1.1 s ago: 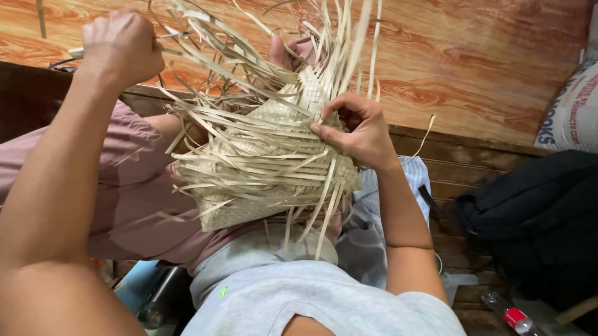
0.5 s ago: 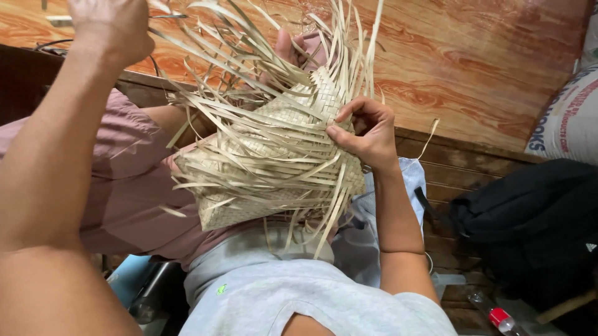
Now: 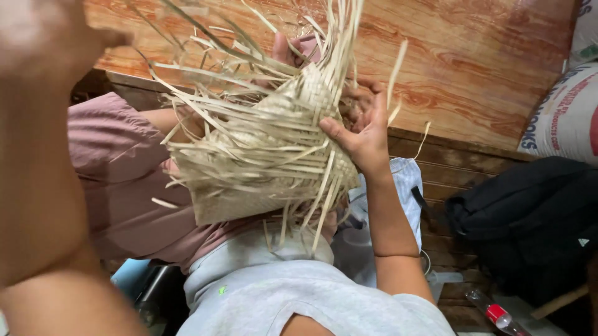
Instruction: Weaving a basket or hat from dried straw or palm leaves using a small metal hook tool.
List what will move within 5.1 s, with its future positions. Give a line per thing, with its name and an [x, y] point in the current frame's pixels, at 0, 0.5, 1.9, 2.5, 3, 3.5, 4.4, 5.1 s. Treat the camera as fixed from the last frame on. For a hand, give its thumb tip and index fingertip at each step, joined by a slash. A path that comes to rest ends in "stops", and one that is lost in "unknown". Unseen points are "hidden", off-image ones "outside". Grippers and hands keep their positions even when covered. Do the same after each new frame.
partly woven palm leaf basket: [271, 149] [269, 145] [283, 164] [261, 158] [269, 146] [271, 135] [275, 135] [273, 139]
small metal hook tool: [140, 53] hidden hidden hidden hidden hidden [289, 79] [296, 85]
left hand: [124, 40]/[75, 24] [245, 103]/[225, 101] [205, 208]/[203, 210] [181, 190]/[152, 177] [133, 141]/[120, 181] [244, 98]/[259, 79] [249, 84]/[270, 74] [277, 86]/[286, 89]
right hand: [324, 128]/[354, 81] [319, 88]/[324, 107] [364, 113]/[364, 95] [496, 84]/outside [310, 77]/[302, 90] [315, 62]/[329, 96] [307, 84]/[305, 82] [300, 79]/[309, 82]

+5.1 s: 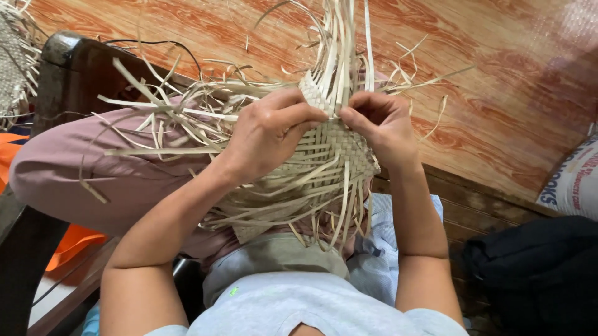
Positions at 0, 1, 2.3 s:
right hand: [335, 112]/[343, 115] outside [365, 140]/[363, 130]

